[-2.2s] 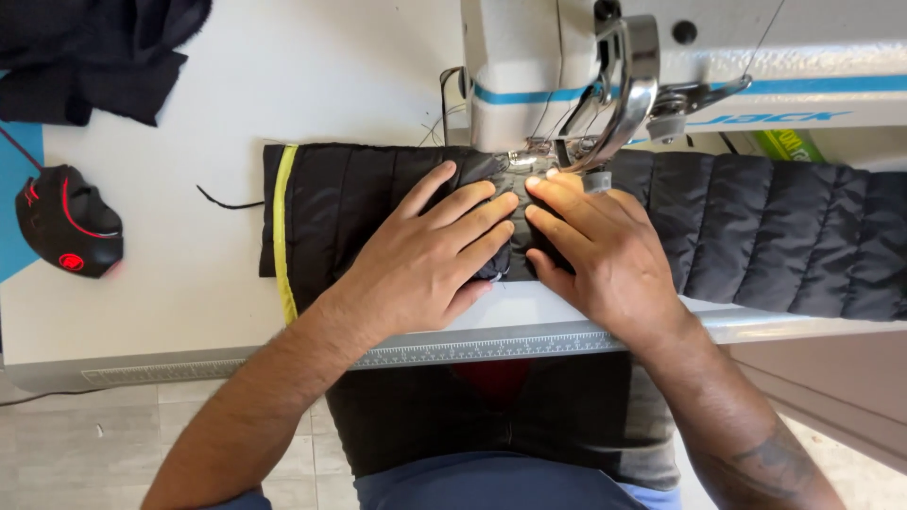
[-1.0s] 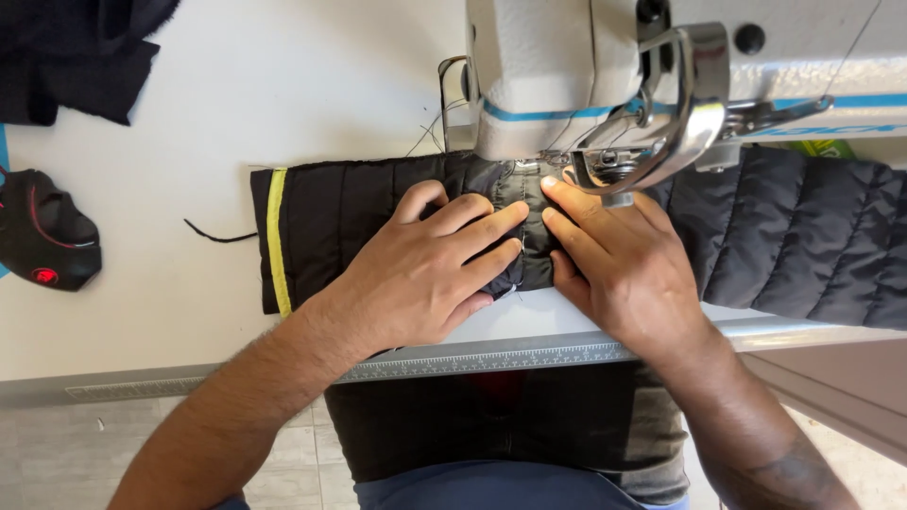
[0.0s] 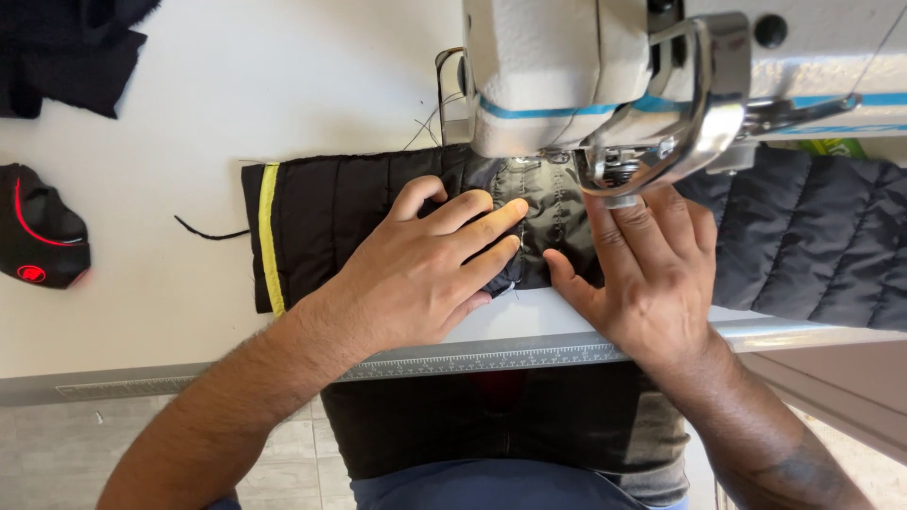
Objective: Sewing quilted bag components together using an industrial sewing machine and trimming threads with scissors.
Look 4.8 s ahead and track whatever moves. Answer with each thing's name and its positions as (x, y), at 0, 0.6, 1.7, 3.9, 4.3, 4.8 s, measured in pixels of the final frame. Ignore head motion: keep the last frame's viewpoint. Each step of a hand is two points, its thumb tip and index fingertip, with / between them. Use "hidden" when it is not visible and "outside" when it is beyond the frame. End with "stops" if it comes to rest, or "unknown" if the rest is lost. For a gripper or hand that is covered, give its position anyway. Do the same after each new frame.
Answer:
black quilted bag panel with yellow trim: (544, 227) (547, 231) (515, 217) (568, 189) (541, 226) (546, 241)
left hand: (485, 297)/(510, 240) (486, 304)/(510, 248) (510, 356)/(526, 319) (281, 283)/(288, 250) (277, 303)/(282, 269) (265, 276)/(271, 257)
right hand: (546, 246)/(589, 188) (554, 249)/(578, 200) (541, 266)/(542, 248) (522, 263)/(535, 260) (507, 271)/(528, 256) (343, 410)/(327, 323)

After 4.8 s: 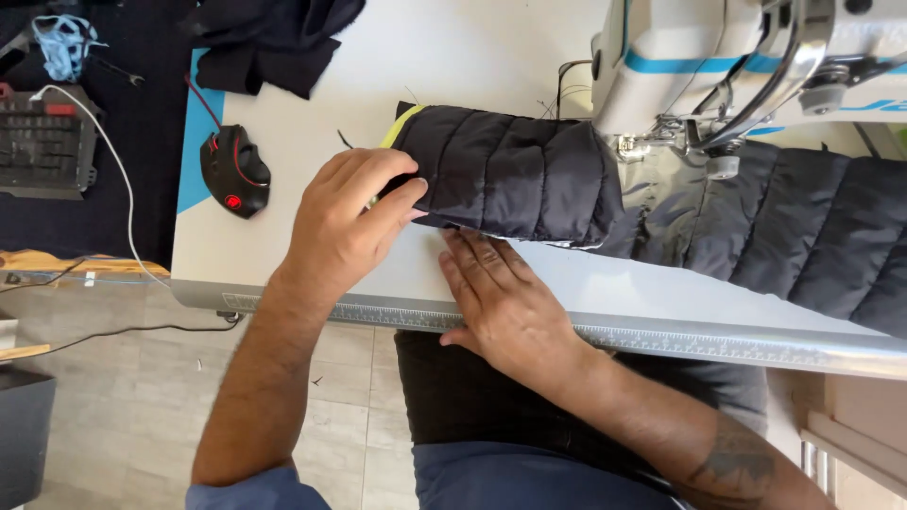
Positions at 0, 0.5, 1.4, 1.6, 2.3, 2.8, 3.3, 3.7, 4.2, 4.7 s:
black quilted bag panel with yellow trim: (645, 201) (644, 204) (654, 206) (651, 207) (647, 207) (638, 202) (633, 201) (632, 199) (628, 200) (623, 198)
left hand: (417, 195)/(422, 183) (438, 228)/(422, 173) (486, 290)/(479, 255) (577, 259)/(586, 254) (632, 205)/(610, 231) (629, 213)/(602, 233) (627, 208)/(601, 232) (622, 205)/(605, 228) (624, 221)/(589, 235) (612, 212)/(585, 234)
right hand: (439, 337)/(444, 255) (453, 345)/(463, 268) (456, 341)/(464, 287) (475, 331)/(465, 304) (479, 317)/(478, 285) (659, 239)/(655, 238) (637, 235)/(630, 234) (638, 217)/(636, 239) (627, 233)/(639, 250) (615, 252)/(616, 238)

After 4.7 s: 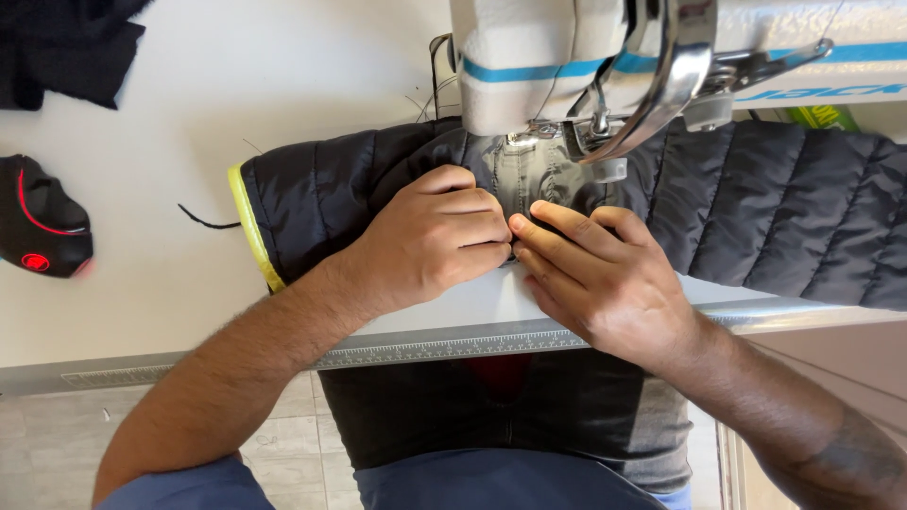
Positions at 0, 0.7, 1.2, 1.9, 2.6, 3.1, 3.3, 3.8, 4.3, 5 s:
black quilted bag panel with yellow trim: (524, 187) (524, 163) (511, 158) (525, 159) (505, 141) (502, 140) (492, 142) (671, 138) (614, 188) (432, 140)
left hand: (509, 222)/(483, 249) (501, 188)/(479, 221) (494, 175)/(481, 200) (479, 156)/(491, 175) (464, 124)/(473, 146) (473, 116)/(474, 138) (470, 110)/(485, 132) (385, 95)/(375, 55) (382, 163)/(366, 44) (391, 211)/(355, 119)
right hand: (518, 265)/(518, 247) (507, 275)/(516, 216) (505, 264)/(515, 187) (538, 223)/(557, 183) (548, 201)/(555, 152) (562, 199)/(570, 165) (569, 192)/(573, 167) outside outside (720, 53)/(726, 34)

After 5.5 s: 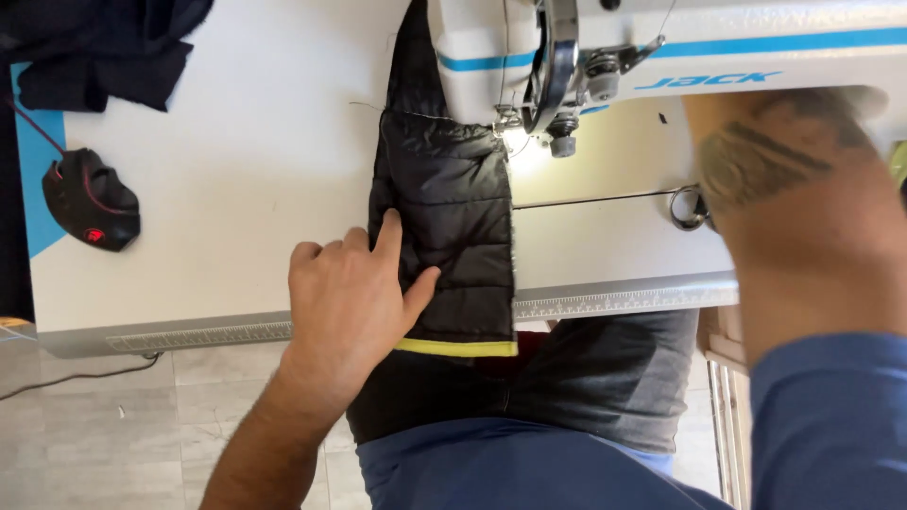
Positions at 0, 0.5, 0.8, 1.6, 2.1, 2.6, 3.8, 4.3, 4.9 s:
black quilted bag panel with yellow trim: (442, 163) (478, 163) (481, 178) (473, 184) (472, 199) (452, 178) (471, 192) stops
left hand: (433, 267)/(386, 214) (497, 158)/(455, 154) (477, 140)/(455, 158) (486, 145)/(461, 145) (466, 145)/(457, 163) (481, 138)/(454, 115) (491, 153)/(462, 147) (486, 152)/(464, 146) (480, 160)/(455, 156)
right hand: (627, 47)/(627, 44) (530, 228)/(524, 186) (519, 199)/(513, 194) (515, 196)/(506, 192) (512, 199)/(497, 165) (498, 179)/(495, 177) (524, 202)/(497, 156) (522, 192)/(496, 168) (519, 191)/(496, 168)

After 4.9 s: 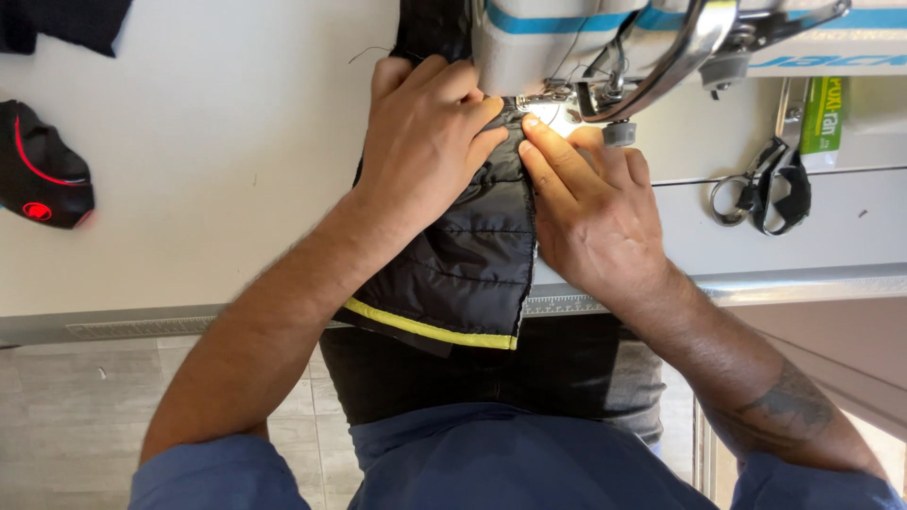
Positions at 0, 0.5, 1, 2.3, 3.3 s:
black quilted bag panel with yellow trim: (493, 170) (486, 139) (483, 141) (448, 91) (449, 91)
left hand: (501, 133)/(475, 128) (473, 161)/(473, 137) (472, 148)/(475, 134) (465, 137)/(471, 130) (467, 136)/(471, 130)

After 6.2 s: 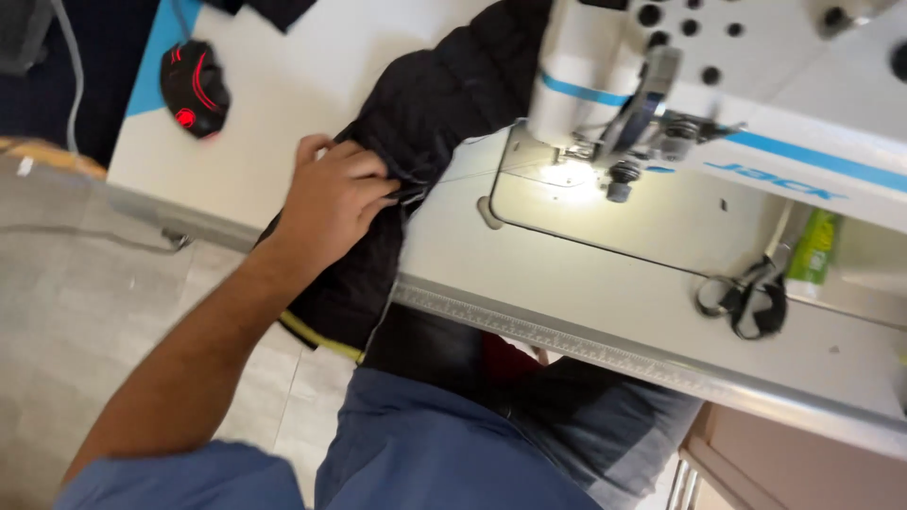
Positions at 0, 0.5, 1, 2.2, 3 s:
black quilted bag panel with yellow trim: (411, 127) (405, 130) (362, 109) (379, 114) (389, 185)
black-handled metal scissors: (758, 272) (758, 272) (772, 286) (508, 290) (576, 361)
left hand: (395, 197)/(392, 190) (387, 240)/(387, 194) (400, 211)/(397, 196) (445, 226)/(445, 223) (396, 274)/(375, 264)

